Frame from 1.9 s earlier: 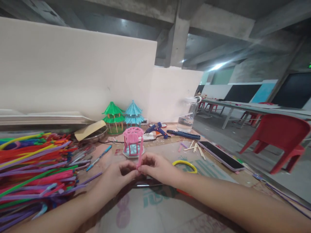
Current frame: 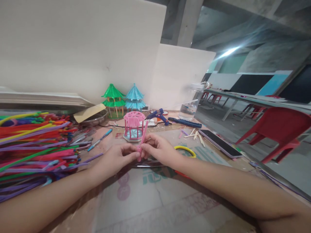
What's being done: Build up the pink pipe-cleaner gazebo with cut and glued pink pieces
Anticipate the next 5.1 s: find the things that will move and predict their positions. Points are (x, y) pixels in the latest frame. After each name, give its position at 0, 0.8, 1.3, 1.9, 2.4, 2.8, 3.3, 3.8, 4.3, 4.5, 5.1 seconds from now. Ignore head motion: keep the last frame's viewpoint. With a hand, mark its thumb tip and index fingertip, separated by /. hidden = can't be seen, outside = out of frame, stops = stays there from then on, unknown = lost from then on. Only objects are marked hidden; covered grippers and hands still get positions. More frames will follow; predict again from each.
long pink pipe cleaner: (143, 138) (139, 140) (142, 139) (143, 139) (140, 138) (140, 137) (140, 136) (140, 137) (139, 138) (139, 137) (137, 140)
right hand: (138, 146)/(141, 146) (137, 149)/(139, 147) (136, 152)/(140, 152) (136, 150)/(139, 151) (137, 150)/(140, 151) (136, 150)/(139, 150) (136, 150)/(139, 151) (136, 147)/(139, 149) (136, 149)/(139, 150) (139, 150)/(138, 147) (179, 165)/(158, 158)

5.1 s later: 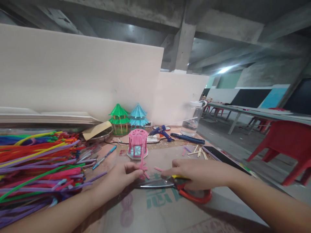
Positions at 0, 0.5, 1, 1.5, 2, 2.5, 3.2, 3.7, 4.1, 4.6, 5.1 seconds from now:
scissors with red and yellow handles: (177, 184) (175, 186) (182, 157) (174, 167) (171, 169) (171, 168) (171, 169) (169, 169) (179, 165) (169, 184) (169, 181)
long pink pipe cleaner: (142, 157) (139, 152) (140, 152) (144, 154) (144, 154) (145, 154) (145, 155) (139, 163) stops
short pink pipe cleaner piece: hidden hidden hidden hidden hidden hidden hidden (142, 173) (133, 154) (136, 158) (135, 160)
left hand: (145, 172)/(146, 178) (145, 167)/(143, 173) (146, 168)/(145, 174) (146, 172)/(148, 177) (147, 172)/(148, 177) (148, 173)/(147, 181) (147, 173)/(147, 180) (146, 173)/(146, 179) (138, 157)/(137, 163) (142, 160)/(139, 166) (142, 161)/(140, 167)
right hand: (186, 186)/(163, 178) (182, 192)/(169, 182) (183, 169)/(174, 158) (174, 179)/(169, 172) (171, 182)/(167, 174) (173, 182)/(167, 174) (174, 180)/(168, 176) (171, 179)/(168, 177) (181, 181)/(178, 170) (177, 192)/(167, 181) (142, 166)/(148, 164)

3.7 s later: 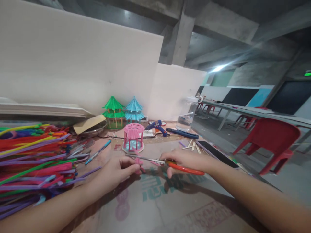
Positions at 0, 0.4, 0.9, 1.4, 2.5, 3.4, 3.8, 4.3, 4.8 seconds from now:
scissors with red and yellow handles: (165, 163) (175, 158) (165, 177) (169, 177) stops
long pink pipe cleaner: (134, 157) (138, 156) (138, 156) (136, 156) (154, 151) (180, 129) (178, 130) (162, 132) (139, 154)
short pink pipe cleaner piece: (138, 168) (128, 148) (132, 152) (131, 154) (146, 162) (183, 140) (183, 144) stops
left hand: (142, 167)/(142, 173) (134, 151)/(132, 157) (137, 155)/(134, 160) (138, 155)/(136, 162) (140, 161)/(143, 164) (142, 160)/(141, 163) (141, 160)/(141, 161) (142, 160)/(142, 160) (141, 166)/(144, 163)
right hand: (166, 172)/(164, 171) (176, 174)/(173, 164) (172, 185)/(162, 175) (138, 160)/(143, 158) (144, 157)/(144, 163) (181, 138)/(180, 139) (178, 139)/(180, 142) (159, 139)/(162, 145) (137, 162)/(136, 162)

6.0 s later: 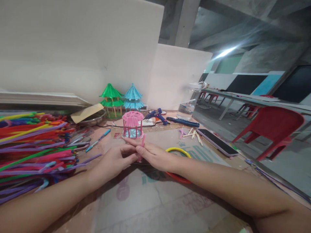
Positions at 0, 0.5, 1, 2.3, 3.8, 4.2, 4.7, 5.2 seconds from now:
scissors with red and yellow handles: (167, 168) (167, 168) (167, 168) (167, 168) (167, 168) (161, 163) (175, 144) (166, 143)
long pink pipe cleaner: (143, 142) (140, 142) (140, 144) (136, 140) (135, 140) (135, 139) (133, 137) (135, 139)
left hand: (140, 154)/(144, 158) (140, 152)/(143, 156) (141, 152)/(141, 159) (139, 150)/(136, 158) (139, 148)/(137, 156) (138, 147)/(136, 154) (137, 146)/(136, 153) (139, 149)/(140, 155)
right hand: (134, 147)/(122, 139) (138, 143)/(139, 145) (138, 144)/(140, 145) (136, 159)/(138, 151) (157, 160)/(153, 157) (177, 168)/(156, 160) (177, 154)/(168, 145) (164, 155)/(159, 145)

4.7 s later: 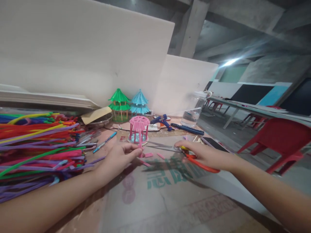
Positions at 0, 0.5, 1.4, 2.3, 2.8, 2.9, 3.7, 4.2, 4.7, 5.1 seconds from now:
scissors with red and yellow handles: (183, 151) (174, 149) (173, 152) (172, 152) (173, 152) (172, 152) (174, 168) (171, 168) stops
long pink pipe cleaner: (141, 141) (142, 143) (144, 144) (144, 144) (143, 154) (143, 153) (141, 150) (142, 153) hidden hidden
left hand: (145, 150)/(143, 156) (147, 153)/(146, 159) (145, 154)/(145, 158) (145, 154)/(144, 160) (145, 153)/(145, 159) (145, 153)/(145, 158) (144, 150)/(142, 159) (145, 152)/(145, 160) (141, 156)/(146, 155) (141, 157)/(146, 158)
right hand: (183, 161)/(174, 151) (170, 161)/(165, 150) (170, 163)/(169, 157) (170, 164)/(171, 158) (170, 164)/(169, 158) (170, 164)/(169, 158) (181, 177)/(173, 169) (155, 157)/(155, 160) (109, 135)/(108, 137) (110, 136)/(111, 139)

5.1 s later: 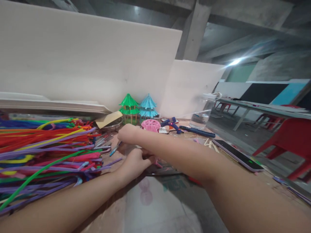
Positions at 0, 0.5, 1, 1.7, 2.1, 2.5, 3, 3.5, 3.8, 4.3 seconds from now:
long pink pipe cleaner: hidden hidden (158, 151) (157, 150) (157, 151) (158, 153) (158, 153) (162, 151) (166, 150) (201, 137)
short pink pipe cleaner piece: hidden hidden (164, 142) (157, 148) (157, 149) (158, 150) (158, 151) (162, 149) (164, 150) (201, 137)
left hand: (155, 159)/(160, 159) (156, 157)/(160, 159) (158, 152)/(158, 160) (159, 152)/(159, 158) (160, 153)/(159, 160) (161, 154)/(160, 162) (160, 156)/(160, 162) (160, 150)/(157, 147) stops
right hand: (123, 138)/(124, 141) (123, 137)/(123, 140) (157, 146)/(160, 147) (156, 154)/(158, 157) (155, 157)/(159, 158) (157, 153)/(159, 151) (157, 153)/(158, 153) (163, 147)/(162, 150) (163, 145)/(163, 147) (195, 133)/(199, 132)

